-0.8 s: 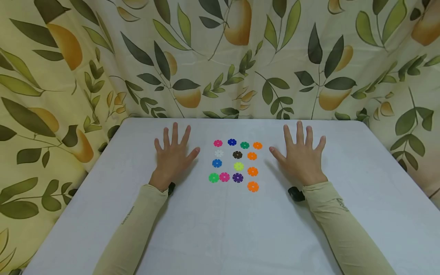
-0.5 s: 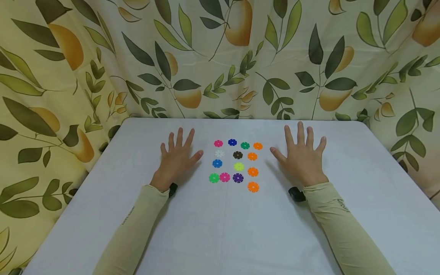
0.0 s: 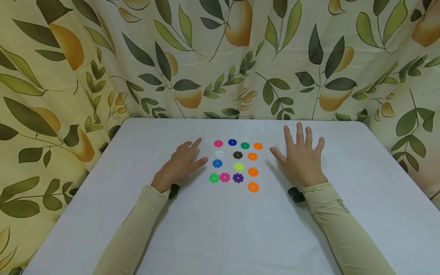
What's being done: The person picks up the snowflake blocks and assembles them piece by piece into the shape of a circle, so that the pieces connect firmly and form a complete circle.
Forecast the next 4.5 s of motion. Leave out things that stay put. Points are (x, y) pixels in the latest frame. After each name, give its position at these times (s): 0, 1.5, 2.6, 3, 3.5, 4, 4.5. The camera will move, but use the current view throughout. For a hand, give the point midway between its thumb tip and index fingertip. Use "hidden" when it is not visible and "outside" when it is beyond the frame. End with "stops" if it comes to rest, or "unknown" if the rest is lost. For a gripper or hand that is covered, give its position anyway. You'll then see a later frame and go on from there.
light green snowflake block: (214, 178) (211, 169) (208, 160) (209, 162) (213, 163) (219, 167) (221, 169)
pink snowflake block: (225, 177) (225, 177) (224, 177) (226, 177) (231, 167) stops
left hand: (211, 150) (217, 169) (215, 159) (217, 161) (219, 164) (226, 168) (229, 170)
right hand: (287, 139) (270, 141) (232, 178) (235, 175) (240, 166) stops

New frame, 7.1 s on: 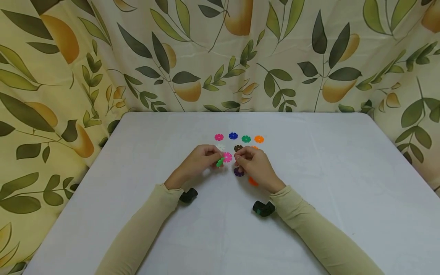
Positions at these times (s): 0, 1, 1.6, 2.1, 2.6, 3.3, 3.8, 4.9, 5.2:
purple snowflake block: (239, 172) (239, 172) (239, 159) (237, 160) (236, 158) (235, 162) (235, 161) stops
right hand: (243, 158) (247, 171) (245, 163) (243, 163) (242, 162) (241, 166) (241, 166) (245, 159) (243, 160)

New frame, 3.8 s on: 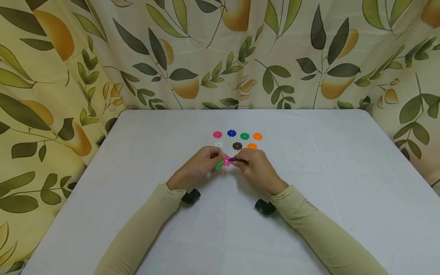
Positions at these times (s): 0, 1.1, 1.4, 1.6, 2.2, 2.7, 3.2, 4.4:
purple snowflake block: (233, 159) (232, 155) (232, 156) (232, 156) (233, 156) (233, 156) (232, 159) (225, 149)
left hand: (233, 160) (232, 156) (233, 158) (231, 158) (232, 158) (232, 157) (233, 159) (226, 149)
right hand: (240, 163) (244, 156) (242, 158) (243, 157) (241, 157) (241, 159) (239, 162) (257, 173)

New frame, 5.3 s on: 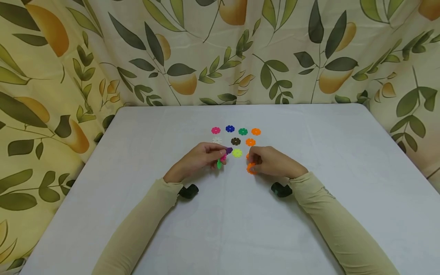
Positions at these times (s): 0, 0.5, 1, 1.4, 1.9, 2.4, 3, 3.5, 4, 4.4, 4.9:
light green snowflake block: (219, 164) (220, 166) (221, 168) (222, 168) (222, 170) (222, 171) (220, 173) (219, 179) (219, 180) (218, 183) (217, 184)
pink snowflake block: (223, 158) (225, 161) (227, 162) (227, 163) (228, 164) (227, 166) (225, 165) (220, 170) (218, 170) (217, 173) (216, 174)
orange snowflake block: (251, 168) (249, 155) (246, 152) (243, 153) (241, 154) (239, 156) (235, 156) (233, 159) (229, 158) (228, 160) (225, 160)
left hand: (235, 152) (236, 154) (237, 156) (237, 157) (237, 158) (237, 159) (237, 158) (237, 159) (234, 159) stops
right hand: (258, 168) (257, 155) (254, 152) (252, 152) (250, 154) (247, 155) (244, 155) (240, 157) (250, 146) (245, 151) (247, 152)

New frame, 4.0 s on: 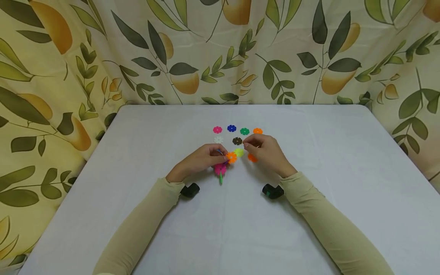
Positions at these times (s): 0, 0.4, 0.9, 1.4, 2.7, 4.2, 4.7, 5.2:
pink snowflake block: (220, 170) (218, 172) (218, 174) (218, 172) (217, 174) (208, 170) (210, 173) (206, 174)
orange snowflake block: (231, 157) (230, 160) (227, 160) (226, 158) (226, 160) (210, 155) (209, 159) (205, 158)
yellow snowflake block: (239, 153) (239, 153) (240, 152) (239, 152) (234, 157) (215, 148) (212, 149) (210, 149)
left hand: (236, 159) (234, 159) (234, 161) (233, 159) (233, 160) (219, 150) stops
right hand: (252, 145) (246, 151) (249, 152) (247, 153) (241, 159) (231, 147) (225, 151) (222, 152)

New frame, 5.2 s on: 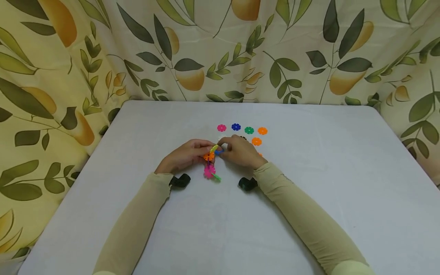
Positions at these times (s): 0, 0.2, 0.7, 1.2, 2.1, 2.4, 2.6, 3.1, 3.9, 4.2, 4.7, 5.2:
light green snowflake block: (217, 178) (216, 178) (216, 179) (215, 179) (213, 182) (213, 183) (213, 184) (214, 181) (220, 181) (222, 182) (223, 183) (225, 185)
pink snowflake block: (210, 173) (209, 172) (210, 172) (209, 172) (209, 172) (208, 174) (208, 176) (210, 172) (214, 175) (215, 176) (216, 179) (218, 180)
yellow snowflake block: (214, 148) (215, 149) (219, 151) (219, 150) (222, 153) (222, 154) (222, 155) (224, 153) (219, 152) (218, 153) (219, 155) (219, 157)
light blue snowflake block: (219, 152) (225, 151) (234, 152) (232, 149) (228, 151) (227, 152) (227, 154) (229, 150) (225, 147) (224, 148) stops
orange snowflake block: (261, 156) (261, 156) (261, 156) (261, 156) (261, 156) (261, 156) (261, 156) (261, 156) (261, 156) (257, 157) (258, 151) (248, 146)
left hand: (222, 149) (223, 149) (226, 151) (227, 151) (229, 155) (229, 156) (230, 157) (231, 155) (229, 150) stops
right hand: (227, 151) (233, 152) (242, 150) (240, 148) (236, 150) (235, 151) (235, 152) (238, 147) (266, 154) (267, 156) (267, 151) (256, 149)

